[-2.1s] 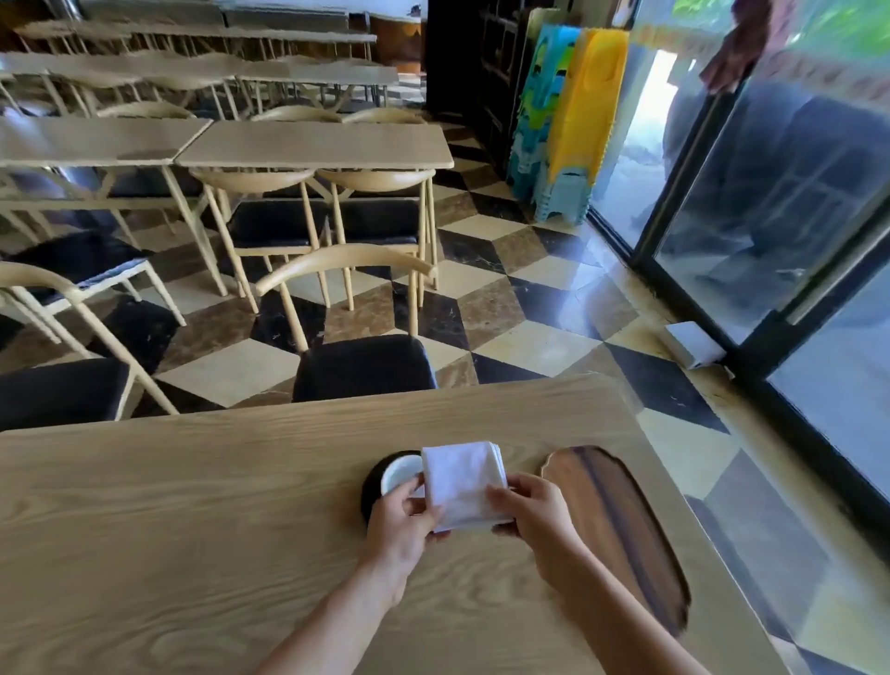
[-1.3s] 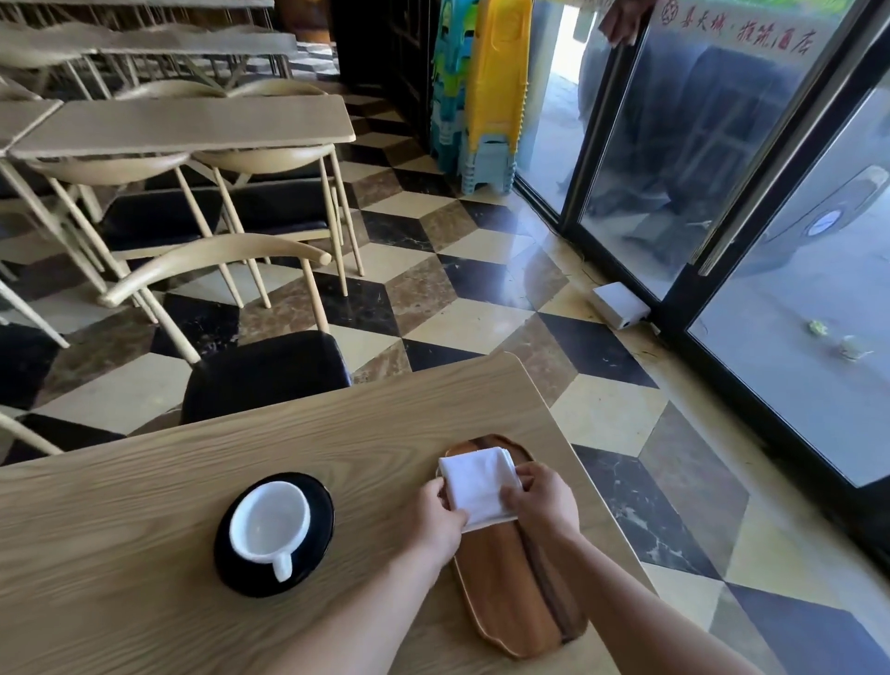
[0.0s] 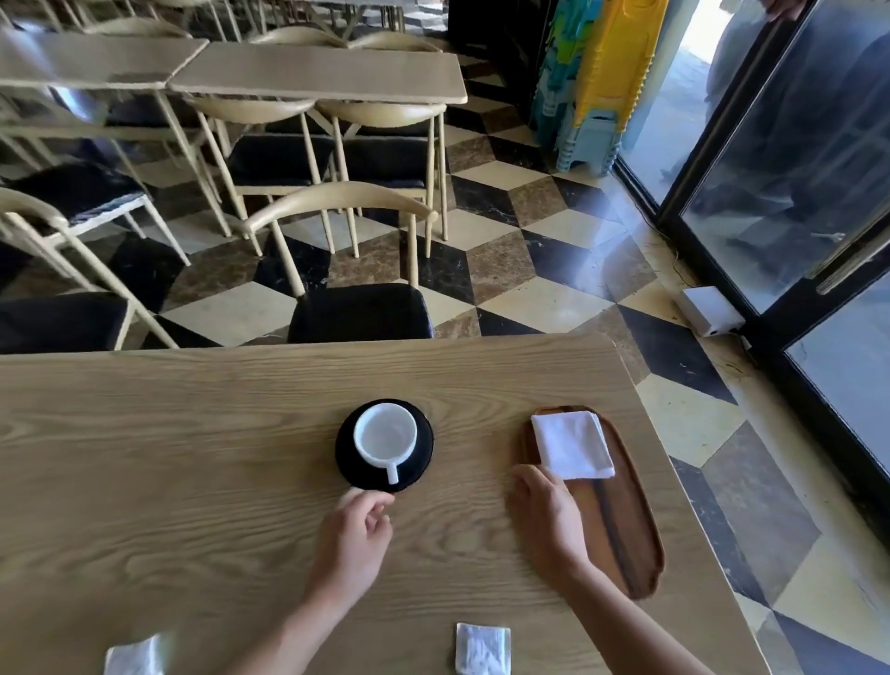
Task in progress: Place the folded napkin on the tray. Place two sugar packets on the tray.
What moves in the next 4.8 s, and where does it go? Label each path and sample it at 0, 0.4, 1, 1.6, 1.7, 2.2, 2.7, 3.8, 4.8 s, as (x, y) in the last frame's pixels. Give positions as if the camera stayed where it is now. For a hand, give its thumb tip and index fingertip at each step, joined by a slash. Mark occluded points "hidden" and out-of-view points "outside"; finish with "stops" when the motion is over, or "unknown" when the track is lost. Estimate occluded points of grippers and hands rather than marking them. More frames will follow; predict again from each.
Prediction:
small white packet: (135, 658) (135, 658) (193, 584) (264, 555) (288, 554) (312, 549) (324, 549) (352, 552) (502, 535)
small white packet: (483, 650) (483, 650) (454, 619) (437, 580) (427, 574) (390, 561) (381, 549) (378, 546) (538, 540)
left hand: (378, 529)/(393, 508) (248, 623)/(235, 599) (250, 643)/(247, 586) (273, 595)/(273, 562) (299, 599)/(301, 559) (316, 596)/(316, 554) (336, 590)/(327, 551) (339, 555)/(341, 515) (501, 522)/(501, 505)
right hand: (512, 497)/(508, 482) (449, 615)/(445, 586) (452, 602)/(436, 587) (432, 590)/(430, 573) (426, 587)/(418, 567) (399, 575)/(383, 547) (389, 565)/(387, 544) (384, 549)/(374, 527) (543, 545)/(548, 517)

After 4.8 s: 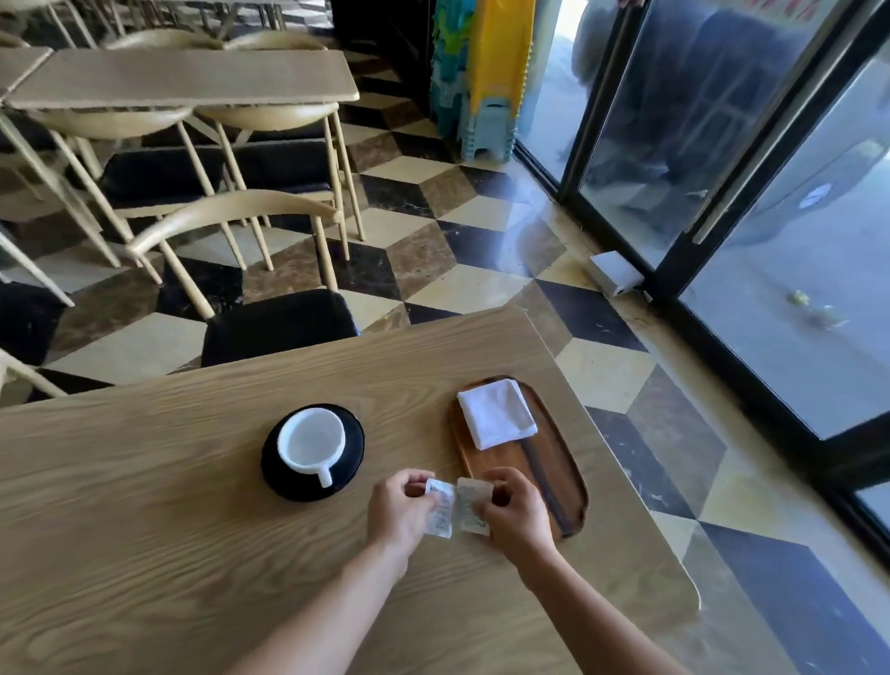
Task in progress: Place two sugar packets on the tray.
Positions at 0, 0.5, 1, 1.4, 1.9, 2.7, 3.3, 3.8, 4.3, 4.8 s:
small white packet: (438, 508) (504, 483) (504, 480) (509, 476) (498, 467) (499, 474) (502, 486) (505, 477) stops
small white packet: (474, 505) (535, 480) (534, 476) (530, 467) (539, 469) (539, 475) (537, 474) (538, 474) (531, 470) (531, 469)
left hand: (437, 497)/(435, 481) (500, 472)/(499, 455) (505, 479)/(500, 463) (511, 482)/(501, 469) (494, 465)/(486, 451) (496, 495)/(494, 460) (485, 502)/(498, 497) (498, 517)/(507, 499) (503, 513)/(509, 502) (505, 512)/(512, 502)
right hand: (479, 508)/(479, 481) (545, 481)/(542, 457) (550, 485)/(545, 467) (516, 480)/(536, 475) (551, 463)/(546, 454) (544, 484)/(546, 470) (548, 484)/(547, 473) (541, 478)/(544, 466) (534, 474)/(536, 461) (535, 474)/(536, 461)

